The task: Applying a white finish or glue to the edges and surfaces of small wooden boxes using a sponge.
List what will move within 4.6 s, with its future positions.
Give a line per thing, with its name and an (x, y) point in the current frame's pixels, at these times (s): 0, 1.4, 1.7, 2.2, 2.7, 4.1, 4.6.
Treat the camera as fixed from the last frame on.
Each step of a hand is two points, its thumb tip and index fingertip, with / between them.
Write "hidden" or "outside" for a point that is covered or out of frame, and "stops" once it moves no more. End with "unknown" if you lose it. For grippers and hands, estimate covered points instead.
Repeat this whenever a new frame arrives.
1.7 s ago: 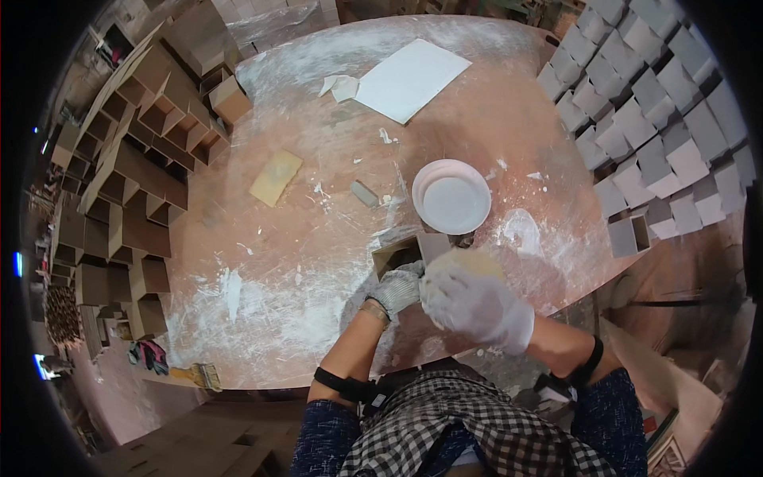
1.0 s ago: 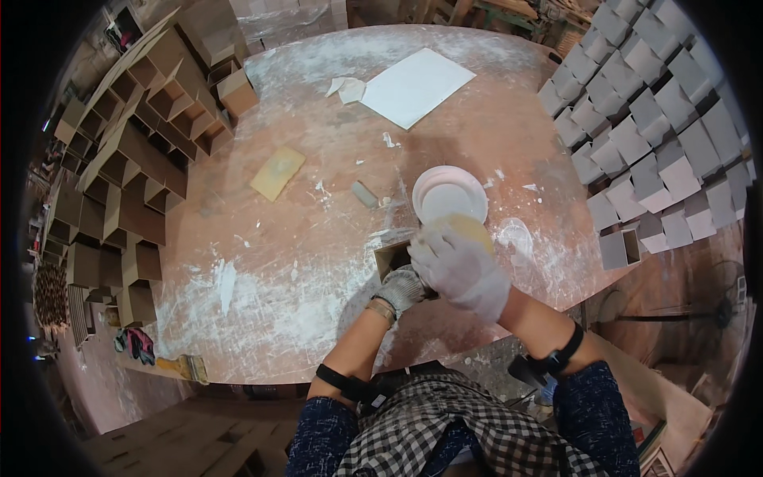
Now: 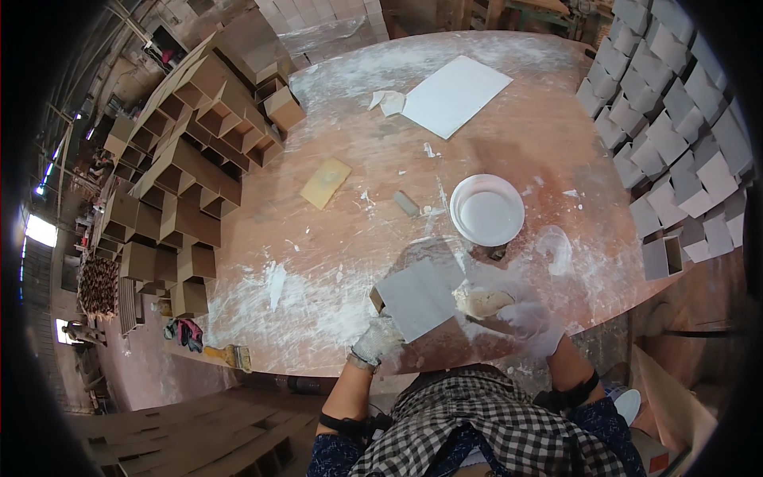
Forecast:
small open wooden box: (414, 301) (431, 303) (436, 298) (440, 298) (439, 298) (432, 312) (436, 313)
round yellow sponge: (484, 303) (455, 279) (478, 339) (505, 317) (477, 336) (512, 207) (509, 205)
left hand: (409, 333)/(414, 313) (442, 336)/(440, 323) (436, 334)/(436, 326) (439, 328)/(441, 318) (431, 331)/(430, 324) (431, 316)/(431, 299) (438, 317)/(439, 303)
right hand: (499, 317)/(480, 294) (449, 293)/(445, 275) (462, 355)/(458, 342) (499, 324)/(491, 306) (461, 360)/(449, 349) (509, 217)/(506, 219) (512, 218)/(504, 213)

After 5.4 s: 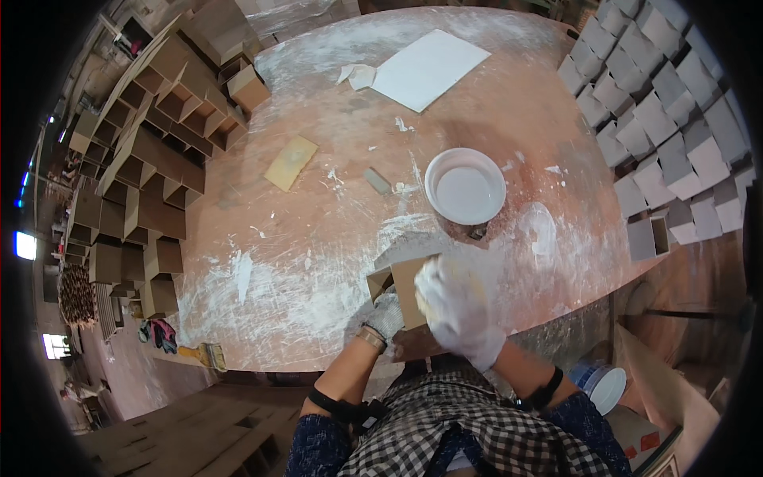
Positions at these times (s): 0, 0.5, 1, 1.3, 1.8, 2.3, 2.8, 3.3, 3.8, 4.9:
small open wooden box: (403, 292) (406, 285) (409, 282) (392, 280) (390, 279) (411, 286) (407, 282) (409, 285) (409, 277) (405, 275)
round yellow sponge: (451, 290) (459, 269) (465, 272) (442, 289) (432, 260) (474, 286) (440, 266) (490, 320) (441, 331) (427, 333)
left hand: (419, 308)/(416, 291) (428, 302)/(422, 283) (423, 297)/(419, 280) (415, 294)/(415, 279) (420, 295)/(414, 274) (417, 301)/(412, 284) (418, 302)/(414, 283) (406, 298)/(406, 282) (413, 300)/(416, 285) (424, 299)/(422, 282)
right hand: (425, 306)/(422, 281) (436, 279)/(440, 256) (442, 273)/(446, 255) (425, 298)/(422, 275) (410, 294)/(400, 268) (472, 314)/(464, 283) (441, 295)/(443, 251) (505, 317)/(485, 290) (440, 330)/(428, 313) (435, 352)/(420, 323)

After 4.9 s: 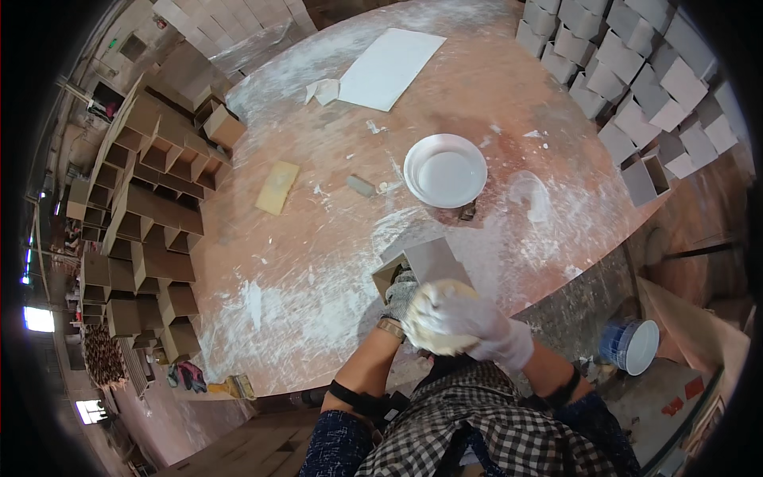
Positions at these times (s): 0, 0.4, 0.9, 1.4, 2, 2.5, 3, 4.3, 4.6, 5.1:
small open wooden box: (417, 267) (442, 268) (445, 271) (445, 269) (433, 253) (428, 258) (425, 272) (417, 296) (424, 302) (428, 304)
round yellow sponge: (441, 316) (529, 275) (501, 294) (496, 263) (505, 311) (505, 278) (478, 258) (513, 306) (510, 299) (474, 282)
left hand: (440, 288)/(435, 272) (455, 273)/(450, 271) (455, 277)/(458, 271) (456, 278)/(456, 272) (446, 262)/(441, 258) (440, 272)/(440, 258) (441, 293)/(440, 268) (426, 312)/(428, 286) (429, 322)/(436, 300) (428, 327)/(438, 305)
right hand: (452, 334)/(432, 308) (532, 297)/(527, 264) (488, 311)/(476, 291) (489, 278)/(477, 258) (511, 315)/(507, 288) (501, 296)/(503, 263) (472, 283)/(456, 264) (514, 331)/(518, 294) (517, 327)/(513, 281) (486, 311)/(473, 267)

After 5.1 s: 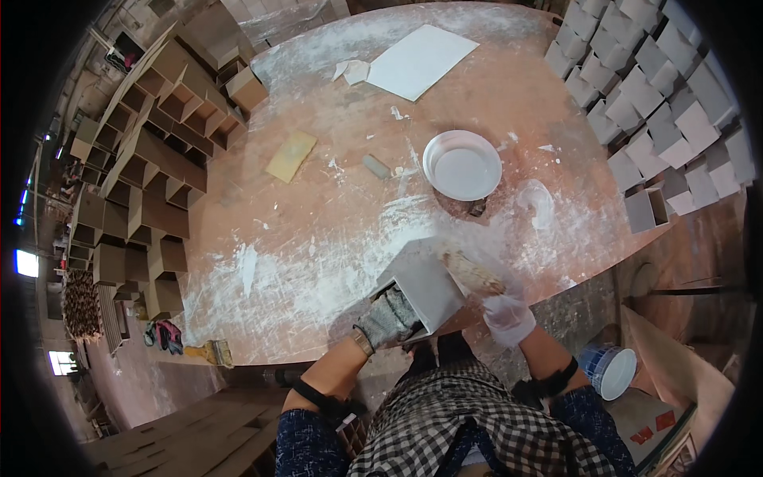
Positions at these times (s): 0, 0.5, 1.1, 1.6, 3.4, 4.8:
small open wooden box: (418, 293) (419, 296) (421, 297) (434, 310) (448, 342) (426, 325)
round yellow sponge: (473, 273) (463, 351) (424, 291) (538, 302) (441, 306) (541, 309)
left hand: (416, 317)/(428, 296) (422, 310)/(430, 296) (423, 301)/(432, 291) (429, 339)/(437, 326) (445, 336)/(456, 316) (440, 328)/(453, 305)
right hand: (483, 302)/(473, 258) (482, 342)/(450, 346) (456, 315)/(431, 294) (545, 315)/(545, 281) (472, 318)/(463, 303) (555, 322)/(554, 292)

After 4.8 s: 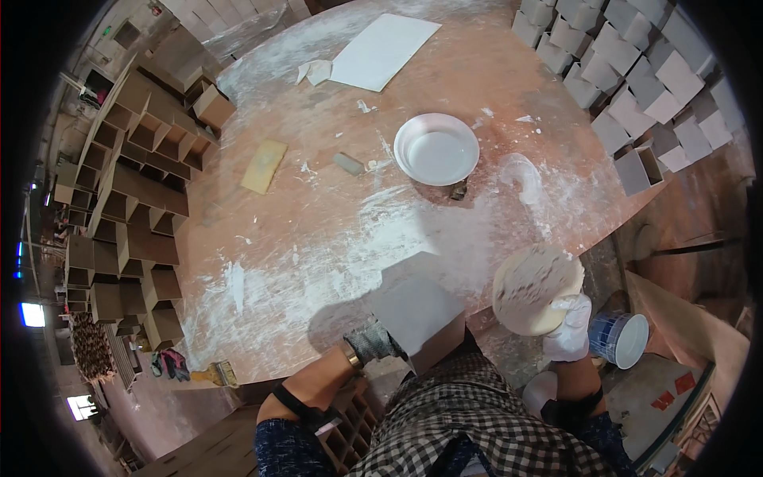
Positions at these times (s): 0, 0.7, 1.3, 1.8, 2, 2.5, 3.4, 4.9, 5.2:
small open wooden box: (418, 321) (375, 313) (387, 266) (400, 274) (395, 283) (395, 274) (390, 270) (393, 278) (398, 269)
round yellow sponge: (536, 290) (498, 250) (468, 227) (446, 268) (431, 262) (433, 240) (413, 233) (397, 224) (474, 292)
left hand: (434, 322)/(444, 297) (384, 316)/(387, 287) (375, 285)/(381, 265) (409, 301)/(412, 289) (405, 300)/(404, 286) (411, 292)/(409, 272) (416, 286)/(412, 273) (413, 291)/(407, 270) (407, 295)/(403, 278)
right hand: (553, 302)/(548, 269) (517, 261)/(502, 232) (479, 234)/(474, 212) (439, 274)/(424, 257) (418, 273)/(404, 255) (417, 253)/(411, 239) (407, 267)/(394, 252) (392, 256)/(376, 249) (472, 315)/(458, 305)

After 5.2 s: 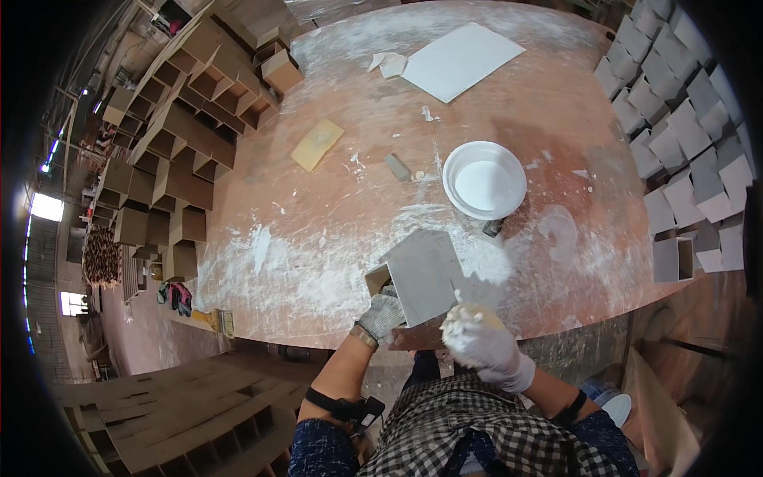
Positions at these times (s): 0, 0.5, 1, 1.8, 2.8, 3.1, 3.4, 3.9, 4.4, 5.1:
small open wooden box: (415, 279) (402, 277) (405, 285) (393, 277) (413, 299) (419, 300) (414, 298) (416, 297) (423, 296) (422, 290)
round yellow sponge: (472, 330) (439, 279) (421, 256) (529, 309) (499, 293) (479, 311) (461, 268) (464, 277) (483, 335) (463, 272)
left hand: (416, 306)/(417, 289) (408, 302)/(413, 288) (415, 298)/(419, 281) (409, 304)/(408, 270) (411, 314)/(408, 298) (429, 305)/(425, 289) (437, 309)/(436, 290) (441, 306)/(437, 283) (438, 304)/(435, 282) (442, 303)/(444, 280)
right hand: (463, 350)/(453, 338) (426, 299)/(414, 288) (417, 273)/(405, 245) (528, 326)/(528, 302) (500, 324)/(494, 313) (478, 318)/(468, 300) (446, 302)/(429, 287) (440, 310)/(428, 293) (470, 351)/(456, 342) (456, 287)/(450, 264)

